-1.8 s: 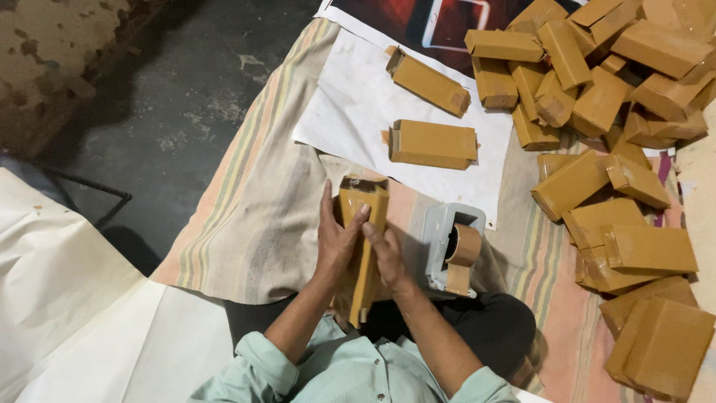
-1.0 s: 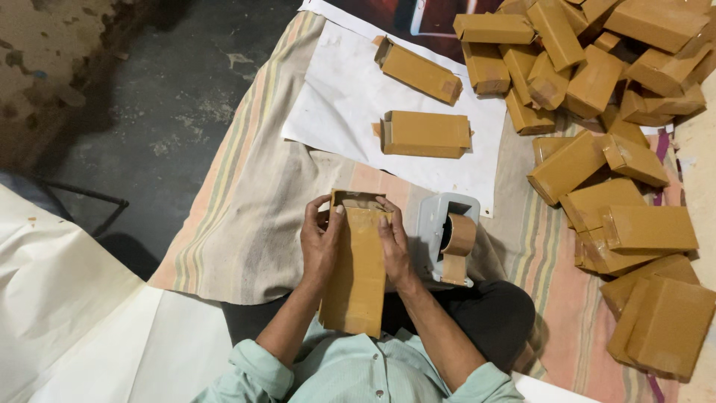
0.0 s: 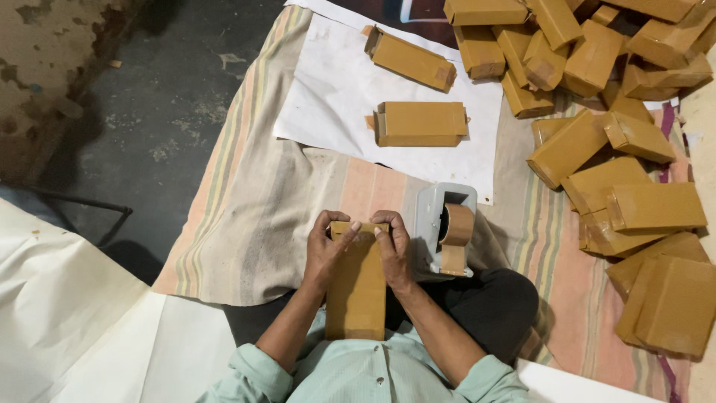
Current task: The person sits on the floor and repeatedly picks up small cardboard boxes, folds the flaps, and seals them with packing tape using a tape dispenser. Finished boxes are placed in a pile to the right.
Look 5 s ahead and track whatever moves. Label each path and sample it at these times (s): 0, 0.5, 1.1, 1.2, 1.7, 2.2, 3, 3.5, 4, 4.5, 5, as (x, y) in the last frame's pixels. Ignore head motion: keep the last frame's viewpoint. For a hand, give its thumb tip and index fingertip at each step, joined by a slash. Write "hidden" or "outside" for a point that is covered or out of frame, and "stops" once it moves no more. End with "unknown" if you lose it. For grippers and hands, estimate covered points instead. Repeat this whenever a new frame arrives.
small brown cardboard box: (357, 281) (353, 265) (361, 286) (361, 287) (358, 289) (356, 287) (352, 285) (341, 278) (333, 285) (362, 243) (383, 228)
strip of brown packing tape: hidden hidden (447, 262) (446, 261) (457, 273) (447, 298) (424, 291) (394, 268) (375, 285) (398, 248) (405, 233)
left hand: (356, 228)/(347, 222) (374, 233)/(366, 214) (411, 285)/(432, 252) (410, 284)/(435, 255) (403, 280)/(436, 255) (404, 285)/(432, 256) (400, 273)/(425, 227) (369, 274)/(344, 229) (363, 286)/(336, 247) (381, 256)/(389, 228) (398, 222)/(399, 201)
right hand: (378, 232)/(375, 225) (421, 238)/(429, 221) (452, 255)/(445, 260) (453, 251)/(445, 258) (463, 275)/(458, 279) (452, 296)/(445, 302) (425, 296)/(417, 300) (399, 274)/(390, 282) (370, 276)/(363, 287) (399, 234)/(398, 251) (402, 214)/(404, 229)

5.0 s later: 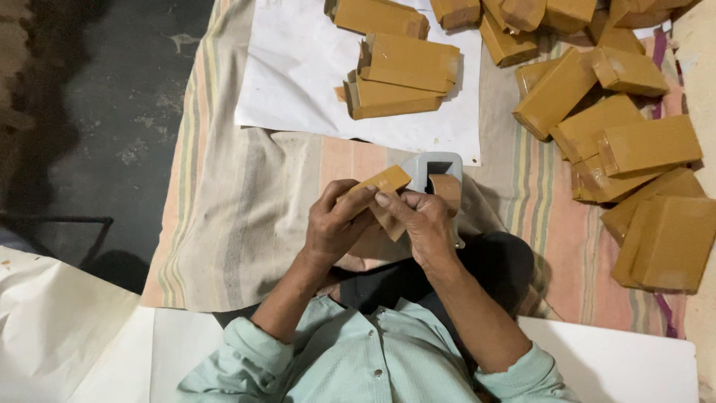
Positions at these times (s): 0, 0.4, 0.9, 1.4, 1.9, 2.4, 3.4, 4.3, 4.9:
small brown cardboard box: (364, 215) (361, 218) (367, 228) (362, 228) (365, 239) (360, 235) (355, 225) (340, 252) (357, 256)
left hand: (379, 207)/(374, 185) (364, 219)/(387, 182) (386, 222)/(384, 186) (374, 210)/(370, 189) (352, 224)/(358, 202) (368, 204)/(331, 160) (347, 199)/(327, 184) (382, 251)/(380, 185) (333, 190)/(341, 197)
right hand: (383, 196)/(387, 212) (377, 210)/(382, 221) (373, 216)/(372, 218) (361, 262)/(369, 248) (359, 222)/(366, 199) (357, 218)/(375, 190) (375, 186)/(364, 179) (379, 230)/(366, 207) (373, 218)/(373, 208)

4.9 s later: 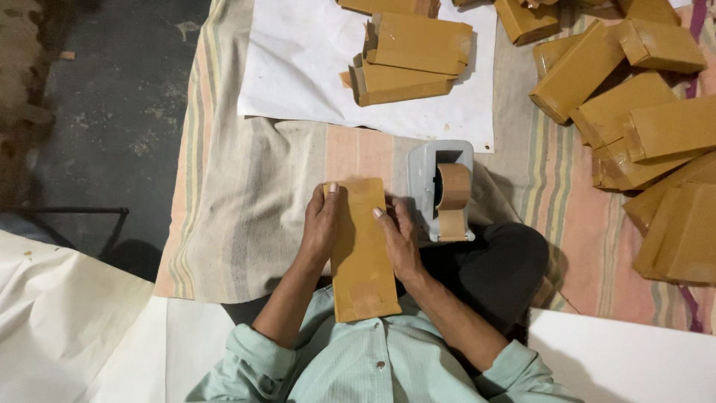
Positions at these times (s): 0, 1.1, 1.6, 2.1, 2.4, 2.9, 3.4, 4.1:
small brown cardboard box: (361, 250) (369, 266) (369, 270) (367, 271) (366, 274) (366, 276) (370, 228) (338, 212)
left hand: (335, 182)/(344, 189) (361, 199)/(353, 213) (362, 199)/(351, 207) (357, 205)/(361, 217) (351, 200)/(352, 227) (369, 219)/(360, 221) (369, 245)/(329, 203) (301, 219)/(282, 209)
right hand: (377, 211)/(377, 200) (395, 209)/(393, 202) (386, 211)/(385, 210) (387, 212)/(388, 216) (379, 225)/(378, 221) (377, 221)/(378, 220) (406, 201)/(404, 195) (375, 209)/(386, 190)

